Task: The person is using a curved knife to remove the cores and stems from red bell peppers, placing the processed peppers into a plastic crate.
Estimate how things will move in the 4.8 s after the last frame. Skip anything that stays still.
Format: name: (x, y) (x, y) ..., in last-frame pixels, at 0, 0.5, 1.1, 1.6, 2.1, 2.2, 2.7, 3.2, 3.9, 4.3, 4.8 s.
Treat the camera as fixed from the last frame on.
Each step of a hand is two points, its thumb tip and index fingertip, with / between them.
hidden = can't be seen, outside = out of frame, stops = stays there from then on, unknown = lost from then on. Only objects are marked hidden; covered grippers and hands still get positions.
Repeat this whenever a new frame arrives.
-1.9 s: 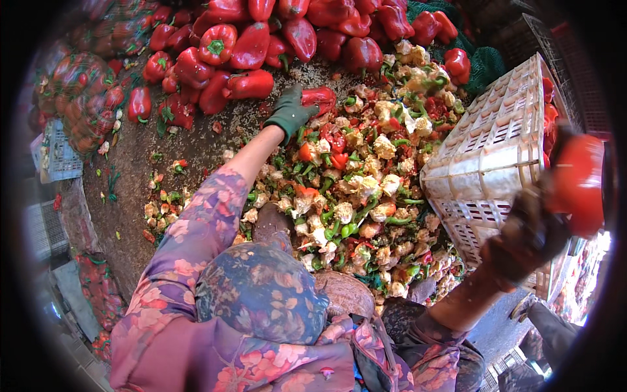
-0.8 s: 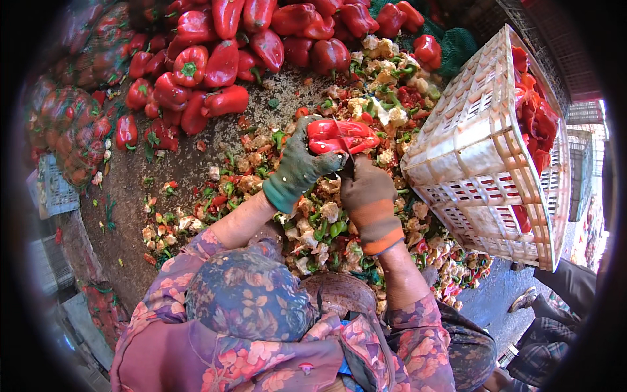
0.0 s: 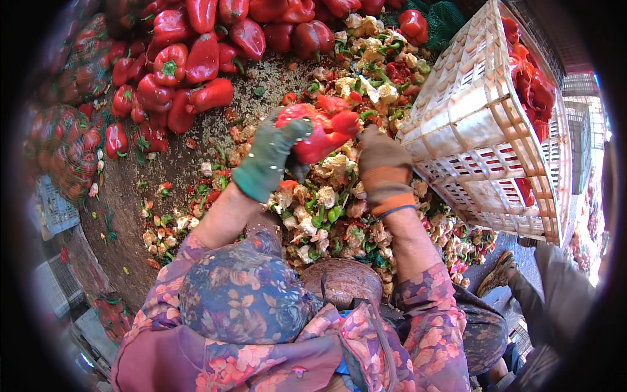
curved knife: (354, 125) (365, 117) (348, 113) (364, 116) (335, 133) (364, 118) (311, 129) (375, 136) (336, 99) (296, 131) (338, 111)
red bell pepper: (315, 132) (312, 122) (318, 144) (311, 152) (314, 167) (317, 163) (311, 178) (320, 157) hidden hidden hidden
long red bell pepper: (211, 95) (211, 95) (211, 95) (211, 95) (211, 95) (211, 95) (211, 95) (211, 95) (229, 117) (260, 139) (300, 135)
left hand: (309, 124)/(308, 116) (317, 135)/(301, 98) (302, 118)/(306, 116) (288, 109)/(301, 113) (300, 120)/(304, 120) (285, 115)/(295, 116) (298, 131)/(298, 129) (275, 112)/(294, 109) (250, 119)/(235, 97) (277, 156)/(259, 113) (309, 145)/(292, 106)
right hand: (371, 148)/(374, 146) (332, 143)/(338, 123) (328, 154)/(323, 127) (330, 153)/(330, 139) (319, 148)/(326, 143) (336, 140)/(339, 137) (312, 150)/(328, 141) (340, 164)/(360, 120) (330, 139)/(329, 132) (300, 159)/(295, 151) (305, 157)/(315, 108)

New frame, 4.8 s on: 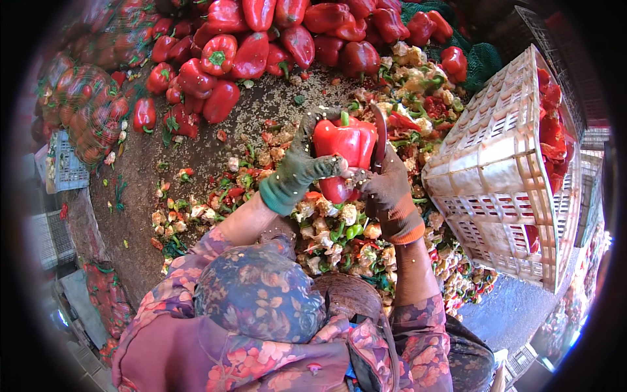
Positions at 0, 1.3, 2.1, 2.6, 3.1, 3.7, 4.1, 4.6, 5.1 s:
curved knife: (380, 135) (377, 157) (399, 147) (400, 145) (419, 130) (386, 136) (364, 140) (337, 145) (381, 134)
long red bell pepper: (343, 152) (335, 201) (337, 204) (333, 203) (327, 198) (415, 187) (590, 182) hidden hidden
large red bell pepper: (220, 101) (220, 101) (220, 101) (220, 101) (220, 101) (220, 101) (236, 91) (303, 131) (343, 152)
left hand: (347, 162)/(337, 121) (345, 173)/(371, 177) (342, 193)/(357, 175) (338, 189)/(354, 187) (327, 195)/(351, 182) (289, 109)/(273, 84) (242, 91)/(233, 74) (301, 137)/(293, 102) (357, 168)/(340, 118)
right hand: (343, 174)/(357, 128) (365, 198)/(360, 160) (375, 171)/(370, 167) (365, 174)/(371, 157) (394, 155)/(405, 139) (441, 189)/(431, 163) (553, 174)/(518, 152) (331, 169)/(330, 165) (341, 178)/(364, 123)

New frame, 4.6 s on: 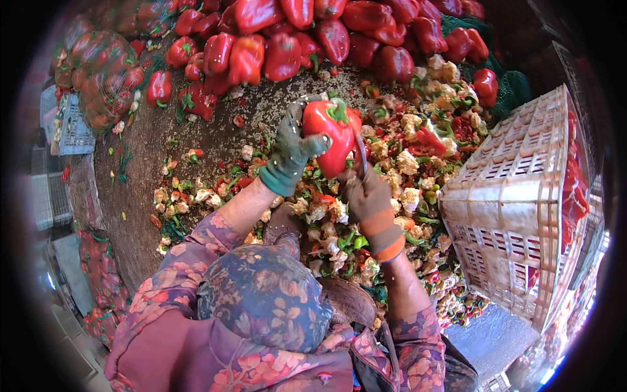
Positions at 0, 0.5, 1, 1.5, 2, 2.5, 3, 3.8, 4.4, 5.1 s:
curved knife: (360, 152) (409, 151) (419, 163) (453, 166) (459, 170) (589, 254) (443, 170) (430, 180) (434, 177) (439, 174)
large red bell pepper: (330, 135) (370, 164) (363, 190) (386, 193) (384, 190) (365, 157) (365, 202) (362, 202) (359, 217) (600, 184)
left hand: (327, 141)/(322, 100) (379, 182)/(369, 126) (356, 164)/(382, 158) (381, 174)/(395, 152) (377, 179)/(378, 145) (370, 145)/(371, 119) (374, 179)/(376, 150) (371, 153)/(376, 163) (359, 199)/(365, 187) (441, 187)/(442, 140)
right hand: (349, 176)/(349, 171) (362, 190)/(393, 136) (384, 196)/(391, 157) (422, 197)/(415, 166) (423, 182)/(426, 170) (581, 248)/(592, 249) (408, 175)/(409, 162) (397, 197)/(416, 174) (397, 170)/(408, 154) (409, 200)/(414, 162)

